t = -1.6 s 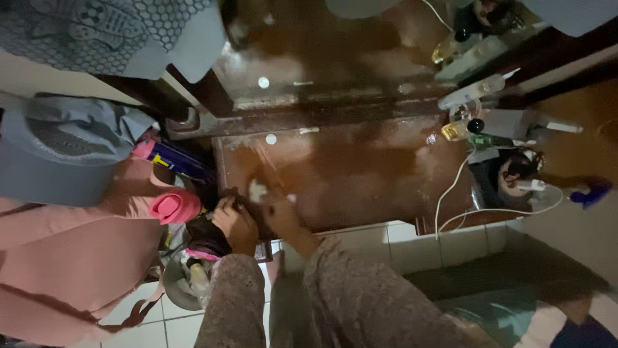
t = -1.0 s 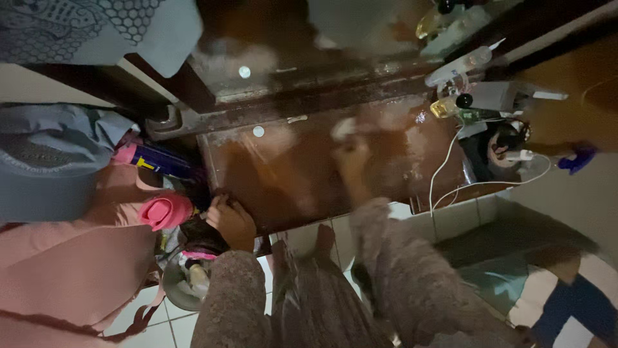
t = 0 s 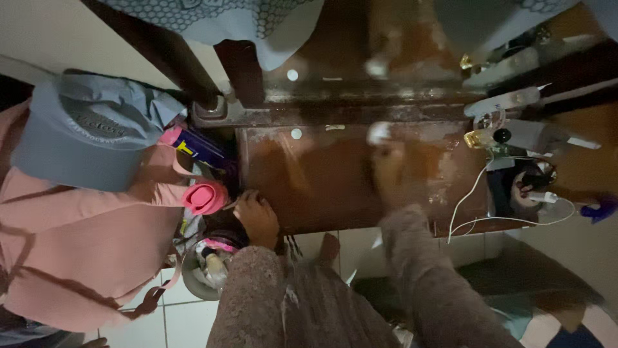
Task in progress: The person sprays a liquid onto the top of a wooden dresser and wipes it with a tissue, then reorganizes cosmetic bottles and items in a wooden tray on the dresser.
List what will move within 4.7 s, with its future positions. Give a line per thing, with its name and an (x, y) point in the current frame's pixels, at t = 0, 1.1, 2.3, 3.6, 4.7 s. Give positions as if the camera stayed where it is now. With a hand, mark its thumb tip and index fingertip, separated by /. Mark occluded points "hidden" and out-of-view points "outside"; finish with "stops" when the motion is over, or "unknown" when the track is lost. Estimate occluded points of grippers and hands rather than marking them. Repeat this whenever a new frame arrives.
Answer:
small crumpled white tissue: (380, 133) (387, 113) (376, 114) (411, 130) (264, 143)
right hand: (379, 148)/(376, 147) (386, 118)/(384, 111) (382, 121)/(380, 115) (405, 137)/(407, 132) (260, 162)/(260, 152)

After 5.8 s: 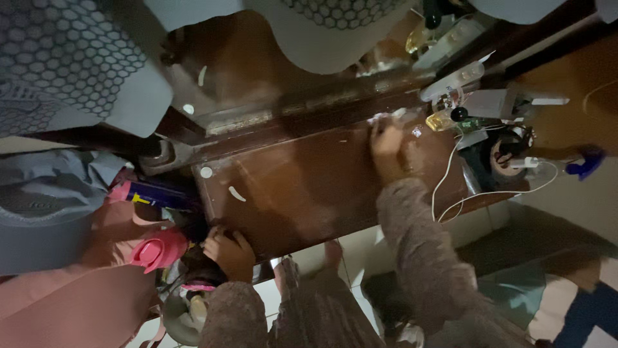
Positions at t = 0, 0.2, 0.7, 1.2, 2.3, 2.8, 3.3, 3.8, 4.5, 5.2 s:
small crumpled white tissue: (386, 119) (330, 135) (217, 159) (267, 194) (233, 203) (309, 159) (268, 211) (338, 200) (396, 145) (429, 170)
right hand: (376, 120)/(382, 122) (325, 144)/(328, 143) (217, 171)/(216, 161) (268, 201)/(268, 193) (238, 208)/(230, 205) (307, 163)/(304, 156) (268, 221)/(263, 216) (343, 215)/(333, 208) (381, 164)/(384, 147) (415, 186)/(415, 171)

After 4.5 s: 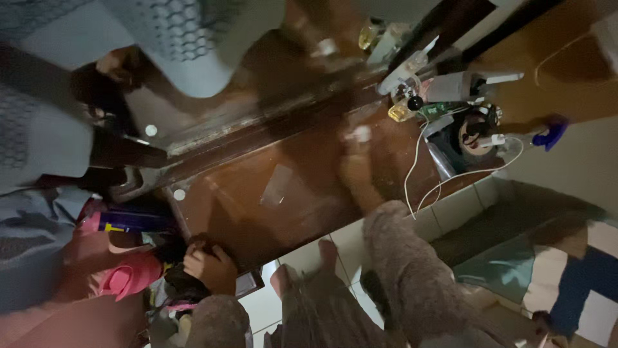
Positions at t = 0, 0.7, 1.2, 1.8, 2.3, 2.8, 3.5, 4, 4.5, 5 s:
small crumpled white tissue: (358, 135) (392, 155) (388, 166) (402, 174) (371, 158) (333, 141) (364, 118) (373, 106) (302, 145) (369, 119)
right hand: (347, 156)/(347, 139) (383, 172)/(380, 157) (388, 187)/(374, 171) (406, 187)/(401, 171) (371, 178)/(367, 156) (333, 160)/(335, 141) (362, 127)/(360, 117) (367, 116)/(372, 103) (307, 159)/(300, 145) (367, 129)/(366, 116)

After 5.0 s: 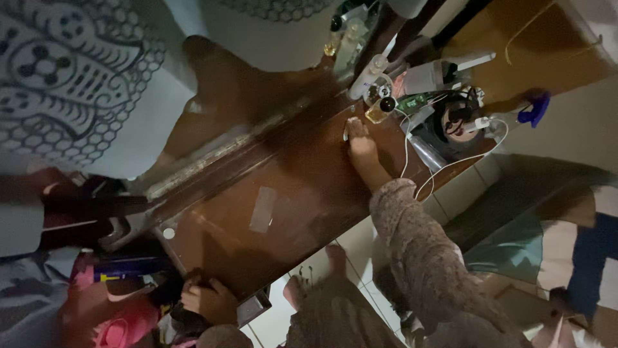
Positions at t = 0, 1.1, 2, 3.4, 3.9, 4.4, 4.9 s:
small crumpled white tissue: (351, 127) (347, 149) (198, 209) (249, 217) (256, 222) (275, 227) (249, 256)
right hand: (351, 137)/(348, 124) (335, 159)/(339, 144) (208, 222)/(195, 210) (256, 231)/(246, 220) (261, 230)/(254, 223) (275, 231)/(272, 221) (250, 272)/(243, 257)

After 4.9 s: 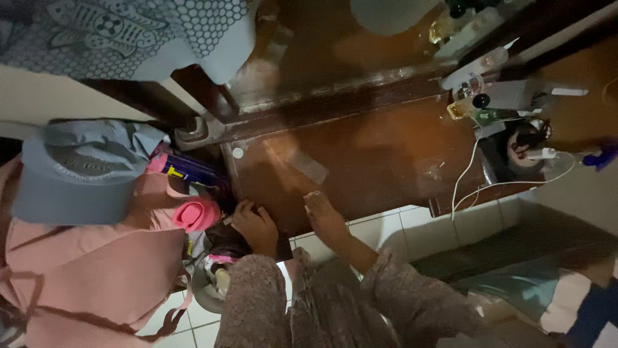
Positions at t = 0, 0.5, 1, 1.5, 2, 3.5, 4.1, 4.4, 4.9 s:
small crumpled white tissue: (312, 198) (297, 219) (297, 224) (224, 292) hidden hidden hidden hidden hidden
left hand: (260, 208)/(251, 202) (274, 252)/(264, 246) (283, 307)/(275, 293) (272, 334)/(264, 325) (284, 325)/(272, 314) (570, 203)/(570, 192) (536, 200)/(535, 190) (531, 206)/(528, 195) (540, 200)/(538, 189)
right hand: (308, 213)/(306, 197) (305, 227)/(295, 217) (297, 231)/(293, 219) (221, 302)/(217, 294) (245, 295)/(243, 291) outside outside outside outside

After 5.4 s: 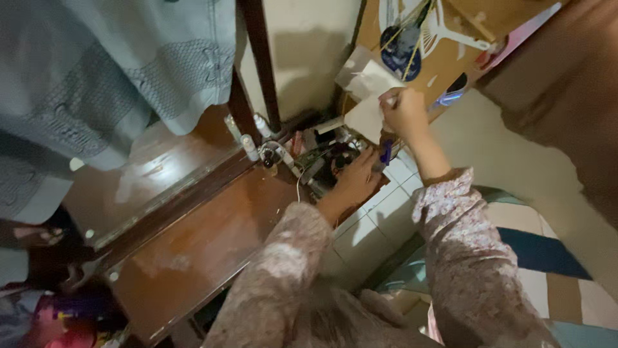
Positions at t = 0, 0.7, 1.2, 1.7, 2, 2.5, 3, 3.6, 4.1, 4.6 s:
flat white tissue sheet: (370, 114) (365, 127) (314, 199) (254, 225) (246, 221) (252, 208) (192, 233) (185, 231) (256, 201) (231, 238)
clear rectangular plastic piece: (174, 262) (174, 262) (174, 262) (174, 262) (174, 262) (174, 262) (174, 262) (170, 275) (169, 279) (168, 271)
left hand: (377, 174)/(374, 150) (416, 164)/(411, 146) (322, 234)/(320, 225) (245, 272)/(241, 269) (232, 277)/(228, 273) (231, 235)/(227, 226) (176, 276)/(167, 268) (162, 274)/(129, 266) (162, 277)/(136, 270) (161, 277)/(143, 266)
right hand: (384, 103)/(384, 98) (379, 131)/(378, 127) (315, 198)/(311, 188) (253, 239)/(243, 227) (239, 239)/(240, 221) (237, 213)/(243, 192) (174, 241)/(182, 220) (176, 242)/(179, 222) (243, 205)/(254, 187) (217, 256)/(221, 232)

